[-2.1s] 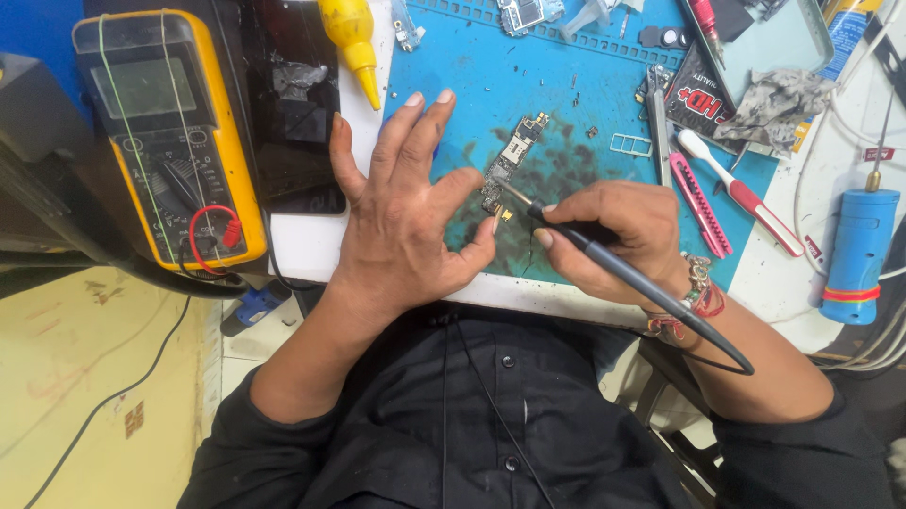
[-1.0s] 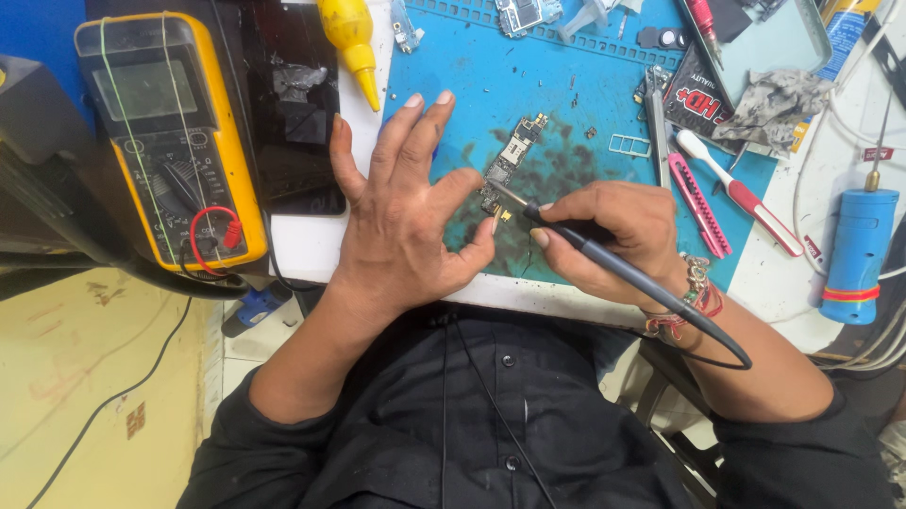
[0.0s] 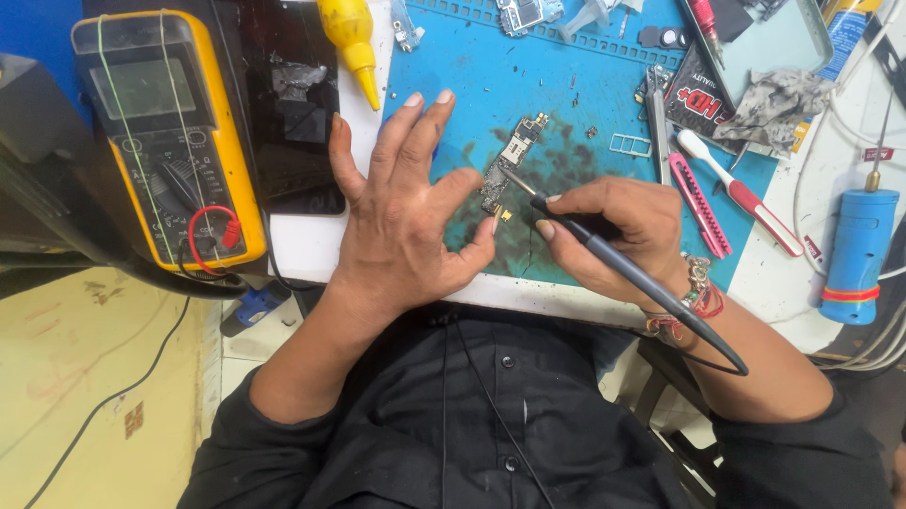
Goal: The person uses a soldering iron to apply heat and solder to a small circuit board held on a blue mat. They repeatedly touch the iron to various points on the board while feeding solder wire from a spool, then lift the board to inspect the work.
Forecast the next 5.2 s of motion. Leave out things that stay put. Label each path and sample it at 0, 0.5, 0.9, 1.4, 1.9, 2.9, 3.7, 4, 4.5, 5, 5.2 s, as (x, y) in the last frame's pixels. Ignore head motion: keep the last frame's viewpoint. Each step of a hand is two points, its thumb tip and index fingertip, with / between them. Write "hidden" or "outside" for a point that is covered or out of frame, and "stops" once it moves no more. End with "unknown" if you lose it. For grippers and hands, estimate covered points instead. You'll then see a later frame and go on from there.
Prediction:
dark grey soldering iron: (603, 250) (602, 250) (610, 254) (614, 236) (604, 238) (612, 269) (575, 280) (571, 281) (574, 276) (575, 273) (571, 280)
small circuit board: (507, 163) (506, 163) (506, 165) (506, 179) (522, 181) (500, 169) stops
left hand: (490, 224)/(472, 189) (490, 225)/(472, 189) (490, 225)/(472, 189) (494, 236)/(471, 202) (509, 260)/(507, 220) (488, 208)/(483, 175) stops
right hand: (547, 225)/(558, 207) (545, 225)/(557, 206) (552, 227)/(562, 210) (563, 201)/(573, 167) (557, 196)/(567, 151) (582, 249)/(598, 211) (540, 256)/(554, 238) stops

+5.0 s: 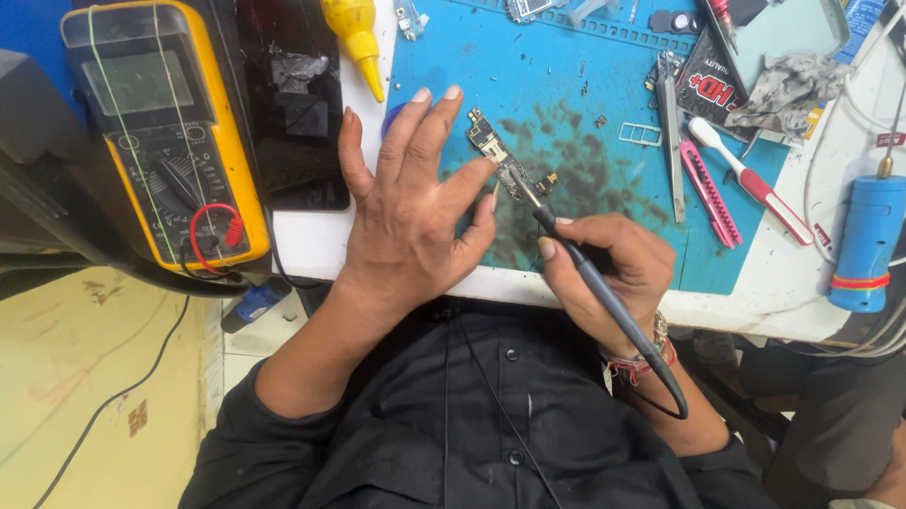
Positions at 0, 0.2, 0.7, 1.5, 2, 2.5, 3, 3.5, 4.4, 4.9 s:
dark grey soldering iron: (583, 266) (579, 273) (584, 264) (585, 265) (584, 269) (584, 273) (585, 274) (587, 267) (583, 272) (618, 265)
small circuit board: (503, 158) (503, 159) (502, 158) (502, 160) (503, 160) (504, 159) (503, 158) (504, 158) (505, 157) (525, 161)
left hand: (492, 200)/(485, 170) (491, 200)/(484, 169) (492, 199)/(485, 171) (492, 200)/(485, 170) (492, 200)/(484, 172) (492, 199)/(484, 171) (493, 198)/(485, 170) (492, 197)/(484, 170) (491, 197)/(486, 165) (496, 185)/(494, 139)
right hand: (548, 241)/(564, 225) (543, 246)/(559, 229) (551, 239)/(566, 222) (550, 237)/(566, 223) (549, 240)/(564, 225) (547, 244)/(563, 230) (549, 244)/(564, 228) (550, 241)/(566, 225) (549, 243)/(565, 227) (582, 229)/(601, 210)

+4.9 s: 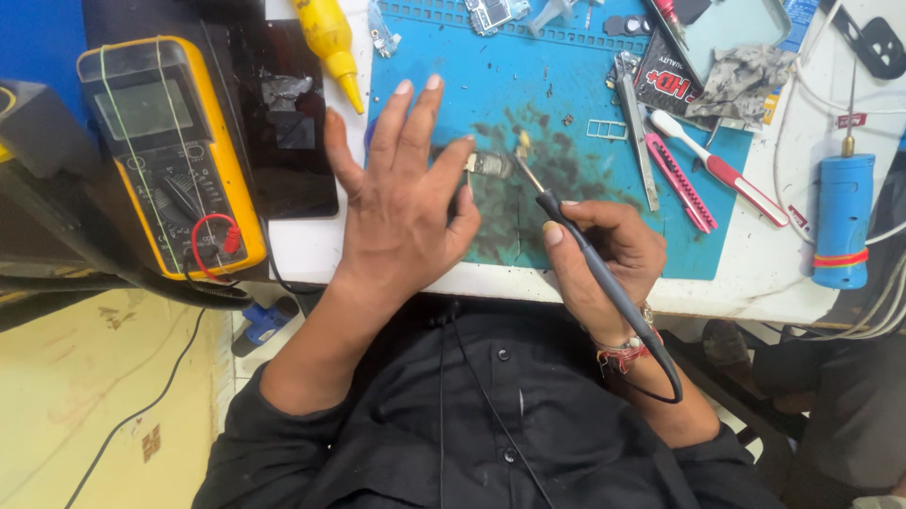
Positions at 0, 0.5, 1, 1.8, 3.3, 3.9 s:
dark grey soldering iron: (590, 259) (561, 260) (557, 258) (555, 261) (559, 253) (560, 252)
small circuit board: (495, 165) (472, 170) stops
left hand: (470, 189)/(465, 146) (466, 210)/(444, 190) stops
right hand: (555, 227)/(570, 207) (520, 235)/(533, 216) (518, 233)/(531, 216) (516, 237)/(530, 218) (517, 230)/(530, 211) (521, 228)/(533, 208)

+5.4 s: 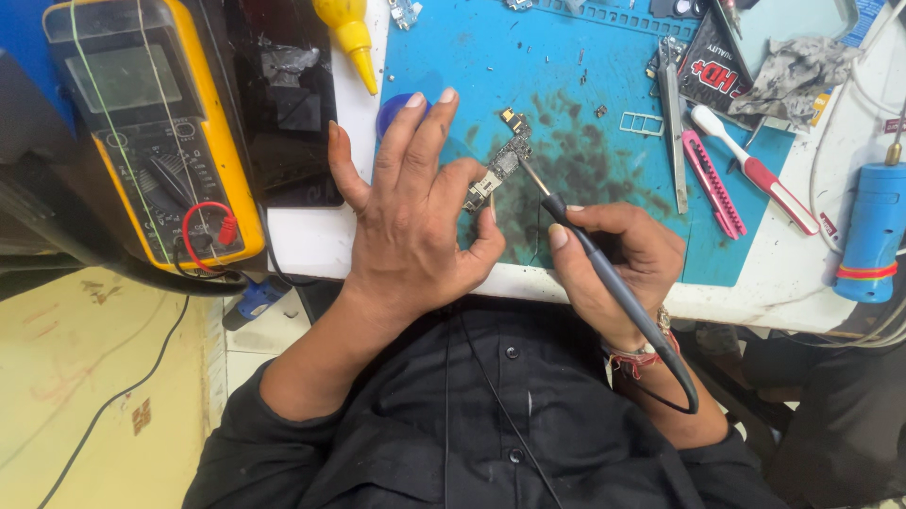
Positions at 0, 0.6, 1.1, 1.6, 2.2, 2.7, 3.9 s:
right hand: (560, 225)/(572, 211) (553, 226)/(566, 211) (550, 229)/(566, 211) (547, 230)/(562, 213) (544, 230)/(559, 211) (540, 234)/(555, 214) (545, 228)/(561, 208)

